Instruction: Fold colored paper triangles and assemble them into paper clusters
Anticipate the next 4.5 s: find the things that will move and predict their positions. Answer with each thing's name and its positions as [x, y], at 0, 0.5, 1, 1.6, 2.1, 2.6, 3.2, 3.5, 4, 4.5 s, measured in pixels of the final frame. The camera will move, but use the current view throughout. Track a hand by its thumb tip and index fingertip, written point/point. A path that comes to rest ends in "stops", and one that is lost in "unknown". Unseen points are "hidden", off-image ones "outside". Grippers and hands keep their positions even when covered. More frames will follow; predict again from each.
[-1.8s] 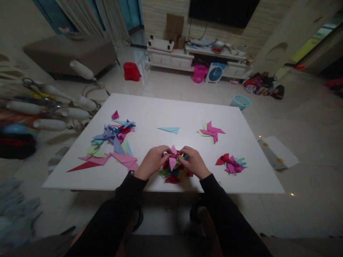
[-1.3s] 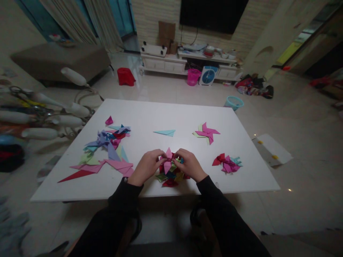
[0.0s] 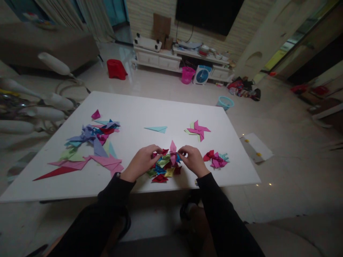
small pink origami figure: [173, 153] [210, 162] stops
pink paper airplane: [106, 161] [106, 161] [106, 161] [106, 161] [86, 162] [116, 159] [154, 154] [160, 147] [157, 131] [160, 133]
left hand: [161, 155]/[162, 155] [163, 155]/[166, 155] [160, 156]/[163, 156] [129, 163]/[130, 155] [102, 163]/[108, 160] [113, 169]/[112, 161] [153, 162]/[154, 153] [146, 154]/[148, 148] [150, 149]/[149, 146] [154, 149]/[154, 148]
right hand: [180, 154]/[178, 155] [214, 163]/[213, 164] [213, 158]/[211, 156] [171, 153]/[169, 152] [168, 152]/[168, 152] [171, 153]/[170, 153] [154, 153]/[154, 155] [160, 144]/[161, 149] [158, 139]/[157, 141] [153, 144]/[156, 145]

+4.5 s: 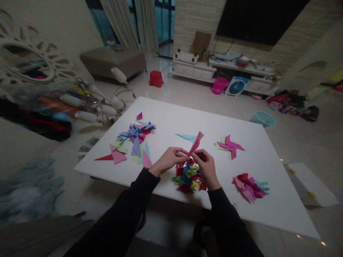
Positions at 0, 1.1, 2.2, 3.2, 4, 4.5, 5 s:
left hand: [193, 160]/[190, 158] [192, 157]/[190, 162] [193, 158]/[192, 164] [192, 157]/[188, 165] [183, 152]/[186, 157] [182, 151]/[185, 154] [180, 149]/[184, 152]
right hand: [191, 154]/[193, 155] [192, 155]/[193, 158] [195, 154]/[196, 153] [192, 156]/[195, 156] [193, 154]/[194, 148] [203, 154]/[206, 148] [196, 154]/[196, 150]

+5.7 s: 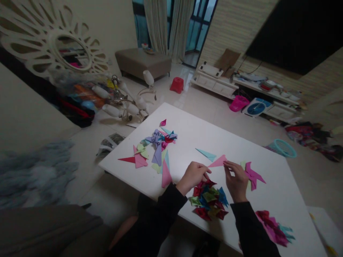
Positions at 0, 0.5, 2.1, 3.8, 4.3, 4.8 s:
pink paper airplane: [219, 162] [204, 152] [204, 148] [209, 151] stops
pink paper airplane: [166, 175] [166, 175] [166, 175] [186, 164] [207, 178] [212, 179]
left hand: [206, 170]/[211, 174] [207, 171]/[213, 176] [208, 170]/[214, 176] [206, 168]/[210, 172] [210, 171]/[203, 166] [209, 173]/[208, 168]
right hand: [225, 166]/[223, 164] [209, 154]/[208, 154] [208, 152]/[206, 150] [191, 177]/[190, 178] [209, 187]/[209, 192] [217, 187]/[216, 186]

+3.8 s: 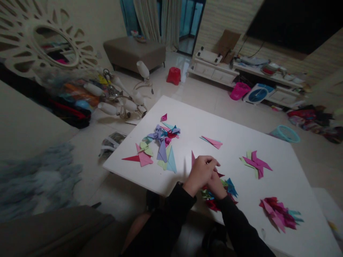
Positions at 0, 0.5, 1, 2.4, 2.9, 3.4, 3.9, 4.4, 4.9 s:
pink paper airplane: [193, 158] [221, 172] [228, 173] [240, 183] [238, 183] [238, 183] [239, 182] [239, 183] [237, 186]
left hand: [216, 162]/[221, 166] [219, 165]/[212, 160] [219, 166]/[217, 161] [234, 175]/[230, 177] [232, 174]/[228, 178] [232, 175]/[228, 178] [231, 176]/[228, 179] [230, 177]/[228, 179] [234, 176]/[230, 179]
right hand: [199, 171]/[199, 172] [220, 180]/[220, 185] [228, 180]/[226, 179] [230, 178]/[228, 175] [230, 179]/[228, 175] [231, 179]/[231, 174] stops

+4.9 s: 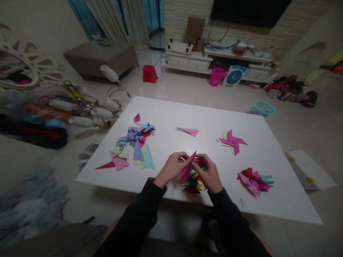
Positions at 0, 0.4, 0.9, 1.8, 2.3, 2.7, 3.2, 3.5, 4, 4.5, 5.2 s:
pink paper airplane: [187, 168] [187, 173] [193, 166] [195, 146] [195, 147] [197, 149] [200, 149] [196, 145] [201, 149] [202, 146] [192, 144]
left hand: [194, 160]/[193, 164] [191, 159]/[189, 157] [187, 157]/[192, 156] [189, 152]/[187, 154] [191, 154]/[189, 156] [196, 160]/[191, 160] [196, 168]/[198, 165] [192, 163]/[191, 161] [191, 165]/[188, 163] [184, 159]/[184, 164] [175, 153]/[176, 150]
right hand: [193, 164]/[195, 158] [197, 164]/[196, 165] [198, 163]/[197, 159] [201, 157]/[203, 164] [201, 158]/[202, 163] [197, 160]/[198, 163] [193, 162]/[195, 166] [209, 157]/[216, 148] [197, 166]/[194, 157] [196, 158]/[192, 154] [191, 142]/[188, 143]

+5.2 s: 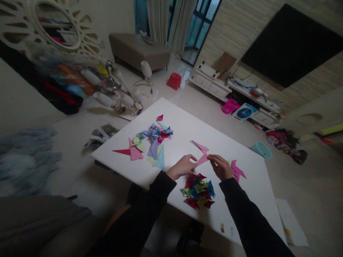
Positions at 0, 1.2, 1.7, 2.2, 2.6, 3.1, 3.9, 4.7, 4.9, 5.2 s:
pink paper airplane: [202, 160] [201, 150] stops
lavender paper airplane: [153, 149] [153, 149] [153, 149] [176, 151] [200, 168] [208, 169] [207, 179] [217, 179] [215, 170] [213, 169]
left hand: [198, 165]/[198, 162] [199, 163]/[200, 162] [197, 161]/[199, 161] [194, 159]/[195, 158] [202, 166]/[199, 163] [214, 176]/[211, 170] [212, 173]/[211, 171] [215, 178]/[214, 176] [217, 180]/[213, 174] [220, 179]/[210, 170]

